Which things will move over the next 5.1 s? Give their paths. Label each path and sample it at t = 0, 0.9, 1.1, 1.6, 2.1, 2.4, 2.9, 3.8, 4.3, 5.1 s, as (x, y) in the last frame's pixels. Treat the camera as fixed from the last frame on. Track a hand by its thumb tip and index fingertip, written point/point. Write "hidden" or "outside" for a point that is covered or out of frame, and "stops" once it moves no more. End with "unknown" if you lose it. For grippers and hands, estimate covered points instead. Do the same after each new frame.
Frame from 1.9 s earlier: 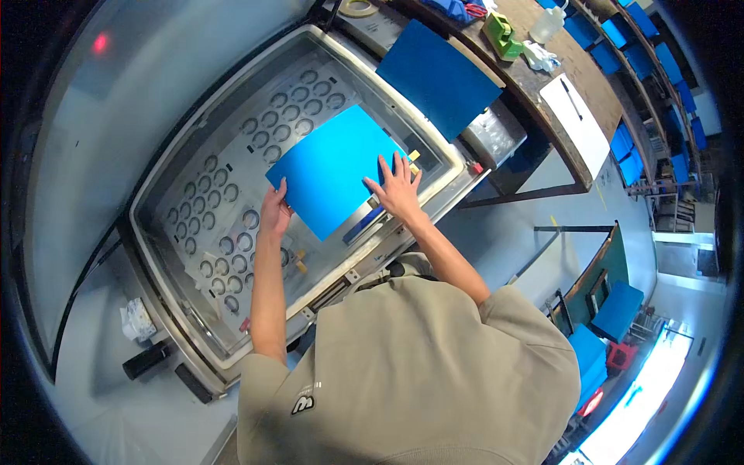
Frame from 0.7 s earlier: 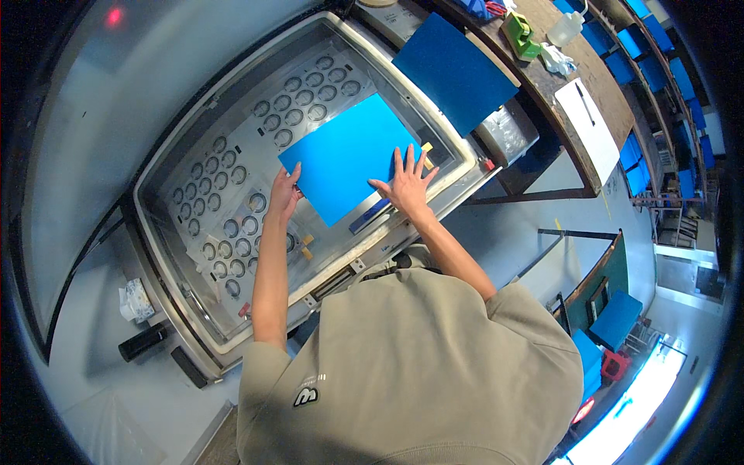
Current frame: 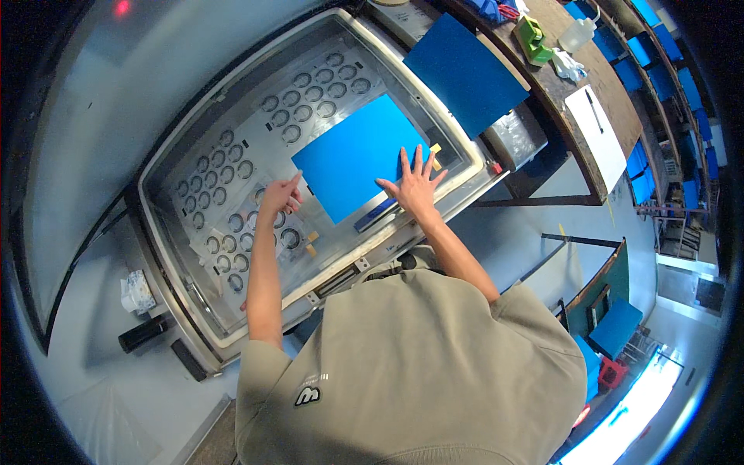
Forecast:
blue rectangular sheet: (465, 74) (465, 74) (465, 74) (465, 74) (465, 74) (467, 71) (503, 149) (289, 283) (279, 292) (273, 292)
clear film with black ring pattern: (314, 95) (341, 135) (359, 151) stops
left hand: (302, 177)/(301, 192) (273, 186)/(294, 204) (294, 145)/(307, 150) (388, 157)/(361, 125) unknown

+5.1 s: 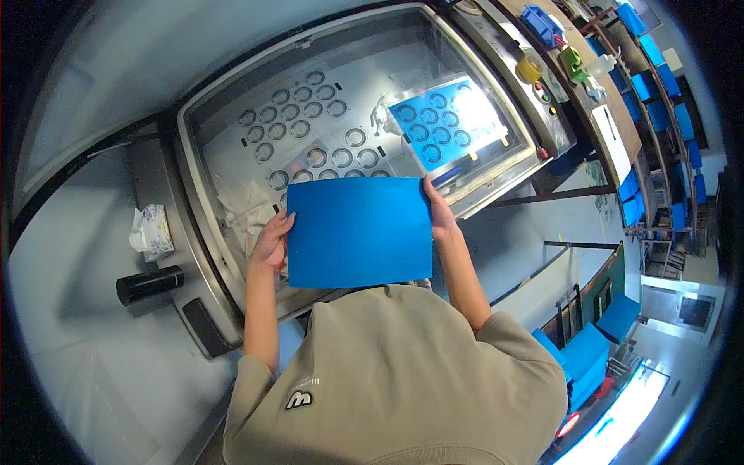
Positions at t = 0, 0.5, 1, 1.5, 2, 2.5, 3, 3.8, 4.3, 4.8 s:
blue rectangular sheet: (359, 231) (322, 186) (326, 180) (322, 179) (324, 179) (337, 176) (355, 207) (329, 181) stops
left hand: (292, 216)/(301, 205) (264, 199)/(269, 186) (269, 191)/(274, 179) (268, 188)/(270, 177) (271, 188)/(270, 179) (277, 197)/(272, 176) (251, 246)/(253, 220) (254, 192)/(263, 180) (267, 189)/(273, 180) (269, 188)/(273, 179)
right hand: (427, 177)/(402, 183) (366, 199)/(390, 167) (351, 212)/(380, 186) (358, 202)/(383, 179) (353, 205)/(382, 178) (395, 182)/(405, 154) (462, 164)/(458, 147) (444, 151)/(445, 136) (355, 199)/(383, 176) (356, 202)/(383, 179)

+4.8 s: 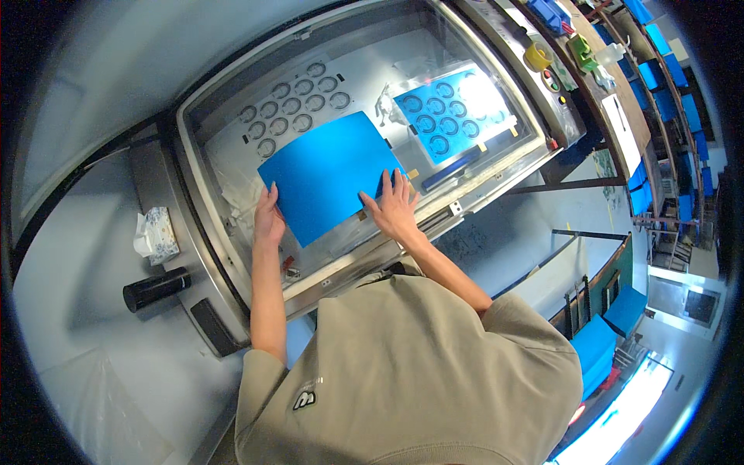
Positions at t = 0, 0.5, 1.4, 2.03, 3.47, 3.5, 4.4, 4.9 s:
left hand: (273, 185)/(277, 175) (275, 185)/(273, 177) (280, 184)/(275, 175) (276, 191)/(282, 191) (247, 162)/(263, 165) (254, 155)/(264, 153) (361, 190)/(341, 163) (394, 248)/(375, 219)
right hand: (363, 197)/(390, 172) (360, 200)/(389, 171) (355, 204)/(382, 172) (355, 204)/(381, 173) (358, 204)/(382, 172) (358, 204)/(381, 172) (372, 218)/(383, 185) (390, 223)/(400, 187)

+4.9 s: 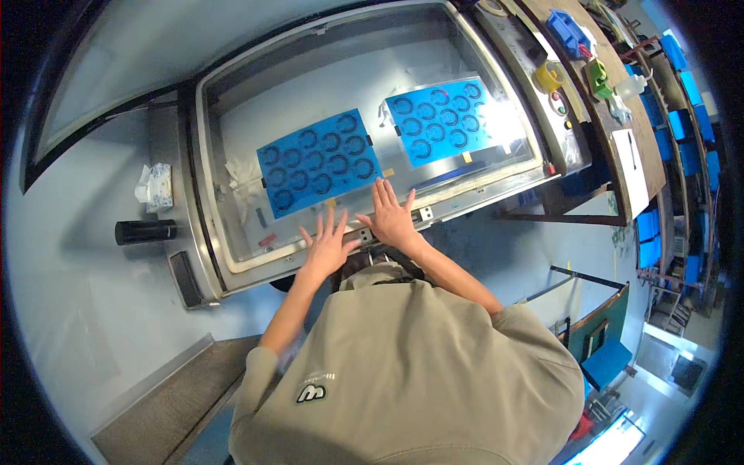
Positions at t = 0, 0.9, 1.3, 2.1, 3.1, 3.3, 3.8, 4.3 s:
black-framed transparent lid: hidden outside (383, 79) (366, 114) stops
right hand: (361, 216)/(377, 184) (399, 215)/(396, 194) (514, 216)/(518, 209) (385, 170)/(390, 167) (224, 272)/(225, 271) (272, 282)/(270, 283) (391, 279)/(373, 286) (342, 286)/(333, 292)

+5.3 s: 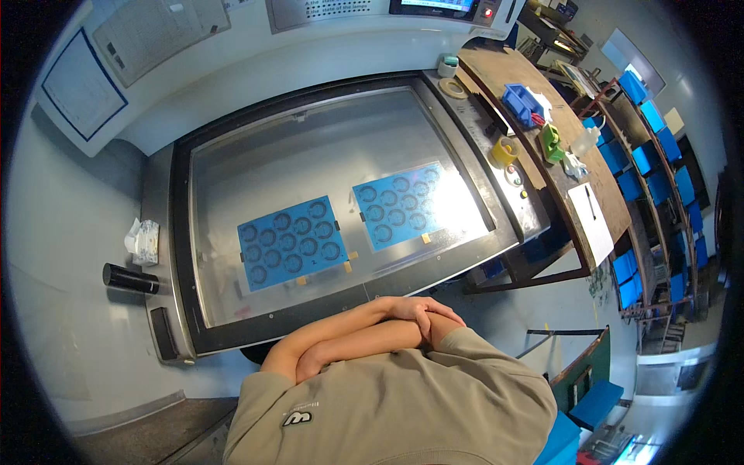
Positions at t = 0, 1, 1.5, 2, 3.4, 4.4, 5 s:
blue hand roller: hidden hidden hidden hidden (397, 157) (410, 220) (274, 188)
left hand: (426, 345)/(457, 335) (412, 348)/(441, 341) (330, 230)/(326, 214) (307, 233)/(296, 216) unknown
right hand: (293, 377)/(293, 379) (303, 391)/(304, 386) (336, 340)/(348, 345) (421, 288)/(433, 280) (400, 142)/(404, 149) (412, 178)/(416, 187) (265, 177)/(276, 184)

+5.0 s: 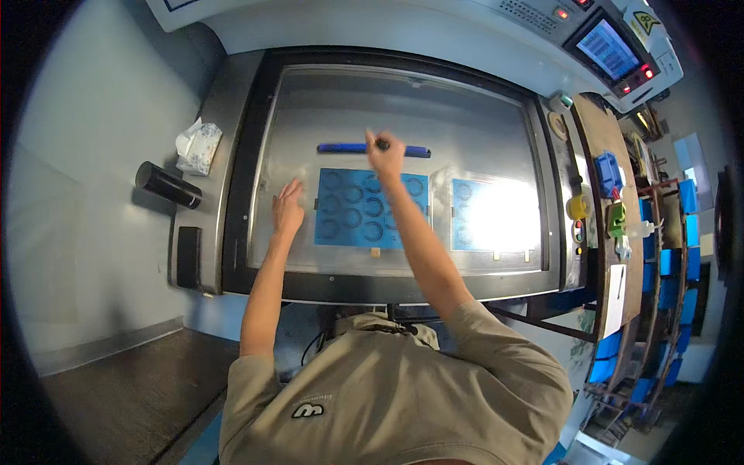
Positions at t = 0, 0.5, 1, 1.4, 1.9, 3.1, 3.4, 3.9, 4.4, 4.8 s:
black-framed transparent lid: hidden hidden hidden hidden hidden hidden hidden (428, 182) (428, 202) (476, 193)
blue hand roller: (373, 149) (371, 149) (379, 256) (492, 158) (496, 256) (483, 276) (455, 265) (461, 265) hidden hidden
left hand: (293, 207)/(299, 186) (283, 217)/(287, 200) (300, 207)/(298, 191) (392, 202)/(381, 179) (385, 195)/(374, 173) (424, 250)/(424, 234) (417, 265)/(417, 254) (411, 281)/(410, 273) (397, 320)/(390, 303) (458, 310)/(437, 291)
right hand: (371, 134)/(377, 146) (367, 125)/(374, 134) (376, 217)/(384, 228) (495, 153)/(499, 161) (509, 235)/(512, 245) (486, 253)/(487, 258) (453, 276)/(459, 271) (449, 290)/(446, 289) (434, 302)/(433, 313) (494, 297)/(486, 306)

